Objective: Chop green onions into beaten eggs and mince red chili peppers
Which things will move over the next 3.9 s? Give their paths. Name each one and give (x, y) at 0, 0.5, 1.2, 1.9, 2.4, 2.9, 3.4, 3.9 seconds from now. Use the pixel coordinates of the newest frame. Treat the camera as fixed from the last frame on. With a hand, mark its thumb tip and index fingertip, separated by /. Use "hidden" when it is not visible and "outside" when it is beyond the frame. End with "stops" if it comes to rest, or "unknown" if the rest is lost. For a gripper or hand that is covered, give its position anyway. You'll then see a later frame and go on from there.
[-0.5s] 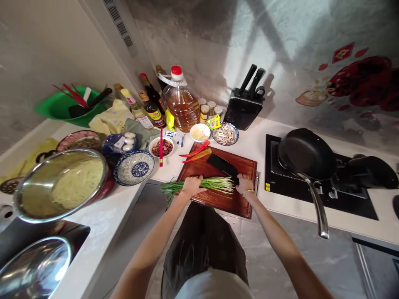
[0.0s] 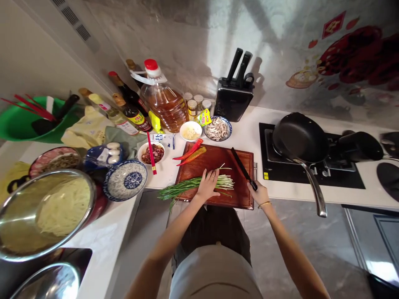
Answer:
bunch of green onions: (196, 184) (203, 182) (204, 182) (205, 182) (204, 183) (212, 175) stops
black cleaver: (243, 168) (243, 173) (221, 183) (215, 182) (227, 176) (248, 181) (242, 177) (247, 174)
left hand: (221, 193)/(220, 170) (229, 179)/(227, 170) (213, 187)/(207, 172) (208, 183)/(205, 177) (201, 186)/(199, 182) (235, 172)/(229, 160) (230, 180)/(229, 166) (223, 182)/(214, 161)
right hand: (248, 184)/(250, 186) (249, 189)/(249, 192) (232, 202)/(230, 205) (221, 198)/(223, 203) (234, 195)/(230, 199) (253, 198)/(249, 204) (248, 193)/(246, 197) (253, 194)/(250, 197)

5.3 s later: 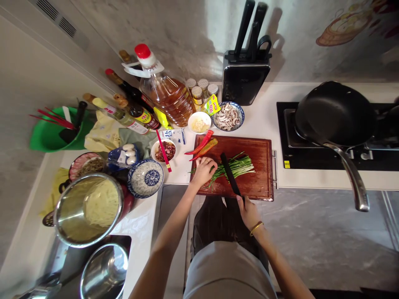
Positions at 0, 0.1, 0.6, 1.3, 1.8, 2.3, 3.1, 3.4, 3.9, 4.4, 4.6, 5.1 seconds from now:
bunch of green onions: (226, 170) (226, 170) (227, 169) (230, 168) (226, 168) (228, 168) (228, 168) (229, 166) (231, 165) (238, 163) (240, 162) (238, 167)
black cleaver: (230, 175) (230, 175) (229, 173) (229, 173) (230, 171) (228, 173) (224, 175) (223, 172) (232, 168) (262, 168) (267, 166) (255, 168)
left hand: (215, 167)/(217, 168) (216, 167)/(217, 168) (217, 170)/(219, 168) (223, 165)/(224, 167) (173, 223)/(173, 211) (215, 167)/(216, 168) (221, 177)/(217, 164) (215, 172)/(218, 168) (210, 176)/(212, 169) (245, 155)/(245, 151) (246, 159)/(239, 144) (247, 173)/(243, 159)
right hand: (239, 196)/(238, 197) (238, 196)/(237, 196) (238, 194)/(237, 194) (236, 193)/(236, 198) (240, 194)/(237, 199) (237, 193)/(236, 199) (230, 195)/(232, 199) (228, 192)/(231, 195) (239, 191)/(237, 195) (268, 188)/(261, 195) (273, 187)/(265, 193) (263, 186)/(260, 189)

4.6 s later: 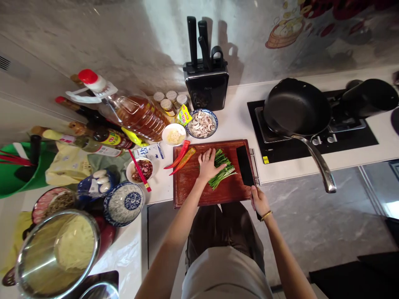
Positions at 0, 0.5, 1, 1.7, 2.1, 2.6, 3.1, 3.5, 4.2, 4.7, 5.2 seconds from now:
bunch of green onions: (219, 168) (219, 173) (218, 175) stops
black cleaver: (246, 167) (236, 170) (235, 168) (238, 166) (236, 173) (234, 173) (235, 173) (231, 164) (230, 173) (232, 171) (231, 174)
left hand: (224, 163)/(216, 150) (229, 177)/(223, 164) (231, 180)/(222, 161) (227, 177)/(223, 167) (227, 177)/(224, 167) (226, 177)/(224, 168) (227, 176)/(224, 170) stops
right hand: (253, 187)/(248, 194) (245, 187)/(244, 189) (247, 184)/(245, 190) (250, 184)/(248, 189) (251, 189)/(250, 193) (244, 187)/(245, 190) (248, 189)/(249, 195) (243, 181)/(242, 186) (241, 186)/(243, 190) (245, 188)/(247, 193) (238, 186)/(242, 190)

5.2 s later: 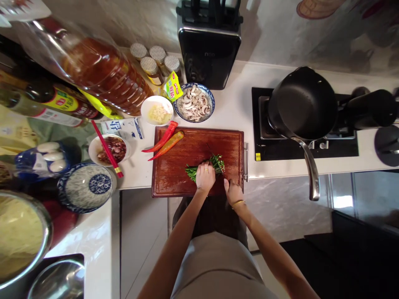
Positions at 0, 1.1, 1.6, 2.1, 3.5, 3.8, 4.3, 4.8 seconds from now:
right hand: (225, 181)/(228, 184) (231, 187)/(233, 191) (228, 187)/(230, 191) (230, 183)/(230, 186) (228, 178)/(226, 182) (228, 185)/(228, 189) (224, 179)/(225, 183) (228, 187)/(228, 191)

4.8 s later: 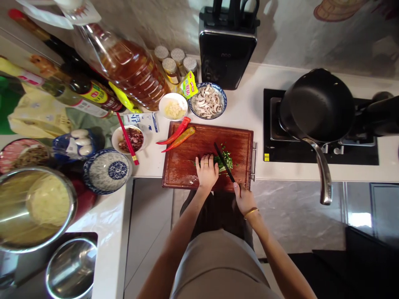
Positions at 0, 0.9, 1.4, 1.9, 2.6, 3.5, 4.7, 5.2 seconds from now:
left hand: (217, 164)/(214, 155) (215, 165)/(214, 160) (213, 163)/(213, 159) (214, 160)/(216, 160) (165, 166)/(161, 164) (214, 163)/(213, 161) stops
right hand: (235, 183)/(234, 187) (236, 182)/(234, 187) (238, 182)/(235, 188) (241, 183)/(238, 189) (239, 181)/(235, 188) (228, 177)/(230, 181) (231, 180)/(231, 185) (232, 173)/(228, 180)

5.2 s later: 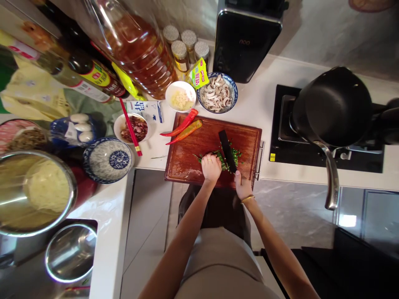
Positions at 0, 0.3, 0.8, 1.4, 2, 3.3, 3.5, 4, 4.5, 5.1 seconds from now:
black cleaver: (228, 153) (225, 157) (226, 154) (223, 161) (226, 154) (224, 164) (222, 162) (222, 157) (218, 155) (220, 159)
left hand: (218, 158)/(216, 156) (217, 158)/(216, 156) (217, 158)/(216, 157) (215, 158)/(214, 157) (216, 158)/(214, 154) (216, 169)/(214, 156) stops
right hand: (238, 171)/(232, 177) (237, 179)/(234, 181) (234, 170)/(229, 180) (232, 182)/(232, 185) (236, 177)/(233, 185) (234, 183)/(231, 189) (230, 178)/(228, 183) (234, 177)/(229, 185) (227, 174)/(226, 181) (230, 179)/(228, 185)

